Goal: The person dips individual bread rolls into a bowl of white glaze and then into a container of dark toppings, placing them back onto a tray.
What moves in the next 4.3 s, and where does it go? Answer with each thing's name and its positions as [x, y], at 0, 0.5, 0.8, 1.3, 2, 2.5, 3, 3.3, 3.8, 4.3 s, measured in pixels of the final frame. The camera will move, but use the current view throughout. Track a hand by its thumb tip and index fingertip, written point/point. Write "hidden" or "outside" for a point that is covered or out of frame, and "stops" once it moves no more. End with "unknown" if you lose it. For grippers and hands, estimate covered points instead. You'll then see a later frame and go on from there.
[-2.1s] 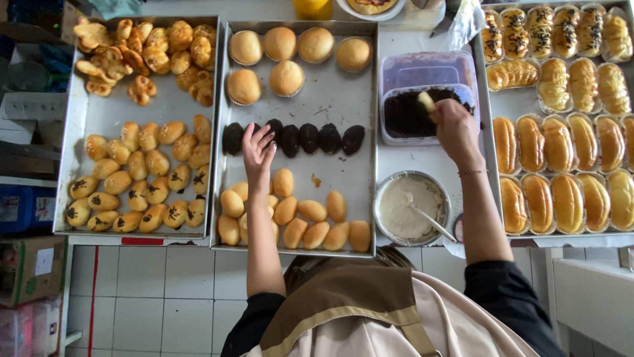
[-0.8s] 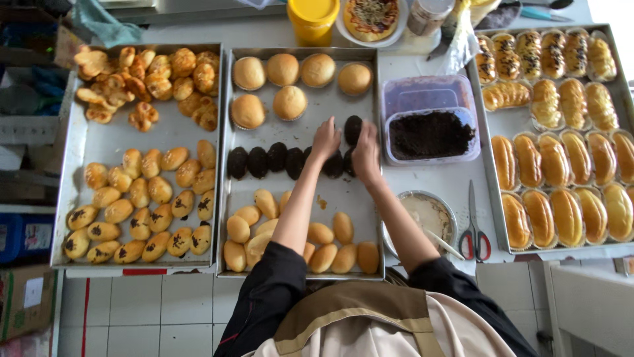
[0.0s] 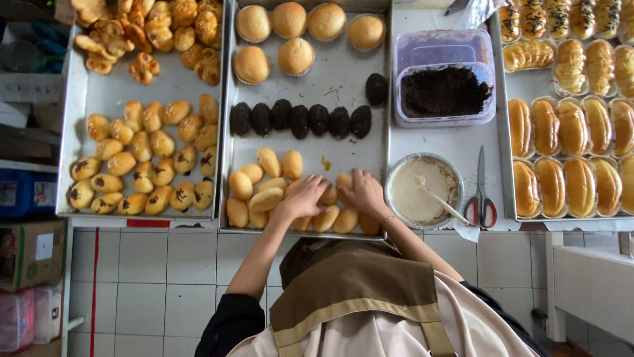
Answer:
oval golden bread roll: [345, 185] [351, 167] [355, 132] [361, 173] [371, 178] [408, 182] [413, 196] [412, 194] [411, 195] [423, 192]
oval golden bread roll: [326, 195] [328, 199] [327, 197] [322, 185] [315, 169] [356, 157] [361, 173] [357, 172] [352, 171] [375, 170]
left hand: [330, 213]/[329, 183] [332, 210]/[328, 189] [334, 207]/[328, 187] [334, 191]/[324, 175] [314, 168]/[310, 161] [342, 158]/[343, 141] [362, 185]/[353, 173] [359, 178]/[352, 170] [352, 178]/[344, 176] [368, 172]/[359, 176]
right hand: [341, 188]/[354, 173] [349, 158]/[350, 143] [357, 119]/[357, 107] [377, 161]/[356, 161] [385, 174]/[371, 166] [399, 190]/[412, 183] [402, 203]/[412, 199] [409, 204]/[414, 202] [412, 206]/[415, 204] [419, 204]/[425, 205]

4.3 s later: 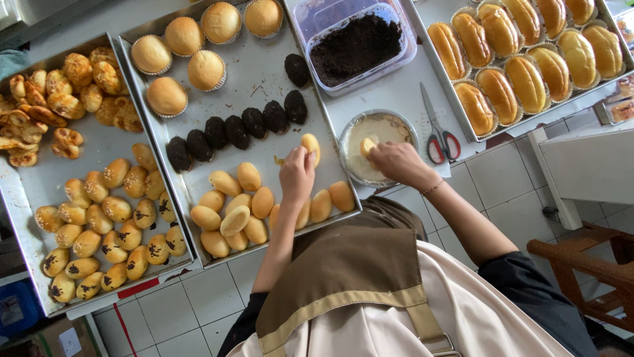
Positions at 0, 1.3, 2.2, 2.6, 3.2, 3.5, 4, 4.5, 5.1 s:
oval golden bread roll: [369, 149] [395, 142] [408, 142] [393, 141] [408, 142] [399, 143] [387, 151] [398, 141] [413, 135]
oval golden bread roll: [310, 150] [374, 138] [380, 154] [378, 140] [377, 151] [375, 141] [369, 126] [376, 135] [378, 141]
left hand: [312, 152]/[306, 160] [373, 139]/[371, 147] [372, 152]/[367, 154] [378, 140]/[373, 145] [369, 142]/[369, 151] [371, 132]/[371, 141] [360, 122]/[365, 130] [377, 144]/[372, 147] [377, 149]/[373, 155]
right hand: [374, 161]/[380, 159] [397, 150]/[399, 155] [416, 139]/[417, 138] [388, 159]/[399, 157] [418, 143]/[419, 143] [407, 159]/[403, 149] [384, 162]/[389, 159] [398, 157]/[401, 156] [417, 138]/[419, 143]

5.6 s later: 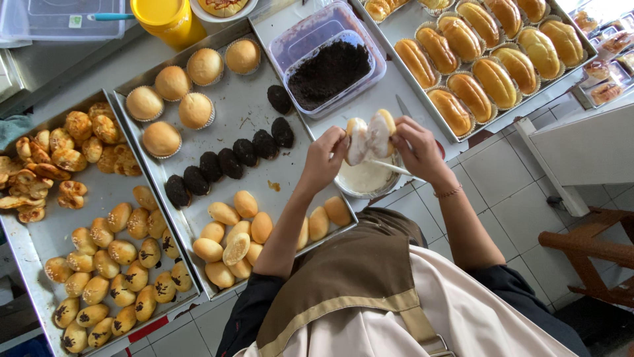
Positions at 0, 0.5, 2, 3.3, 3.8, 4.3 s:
oval golden bread roll: [380, 133] [378, 129] [357, 143] [375, 137] [331, 61] [325, 73]
oval golden bread roll: [357, 140] [349, 139] [340, 127] [338, 133] [291, 82] [296, 89]
plastic container of dark crumbs: [329, 73] [329, 73] [329, 73] [329, 73] [329, 73] [309, 66]
left hand: [347, 139]/[343, 142] [337, 136]/[342, 142] [329, 130]/[339, 131] [324, 128]/[328, 131] [302, 78]/[294, 79] [325, 119]/[268, 77]
right hand: [395, 136]/[396, 138] [388, 134]/[390, 134] [362, 152]/[367, 151] [383, 139]/[373, 136] [333, 70]/[335, 65] [331, 85]/[327, 79]

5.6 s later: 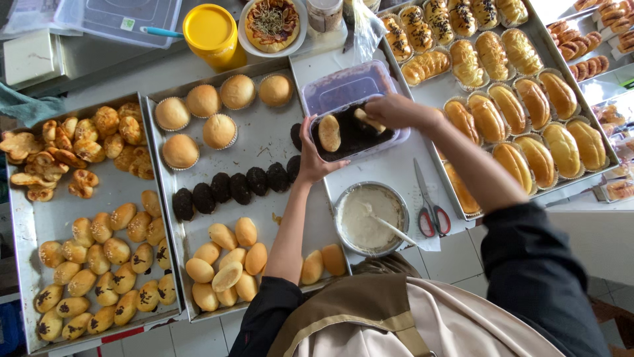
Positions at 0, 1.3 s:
oval golden bread roll: [369, 119] [356, 134]
right hand: [365, 124]/[372, 125] [367, 142]/[362, 135]

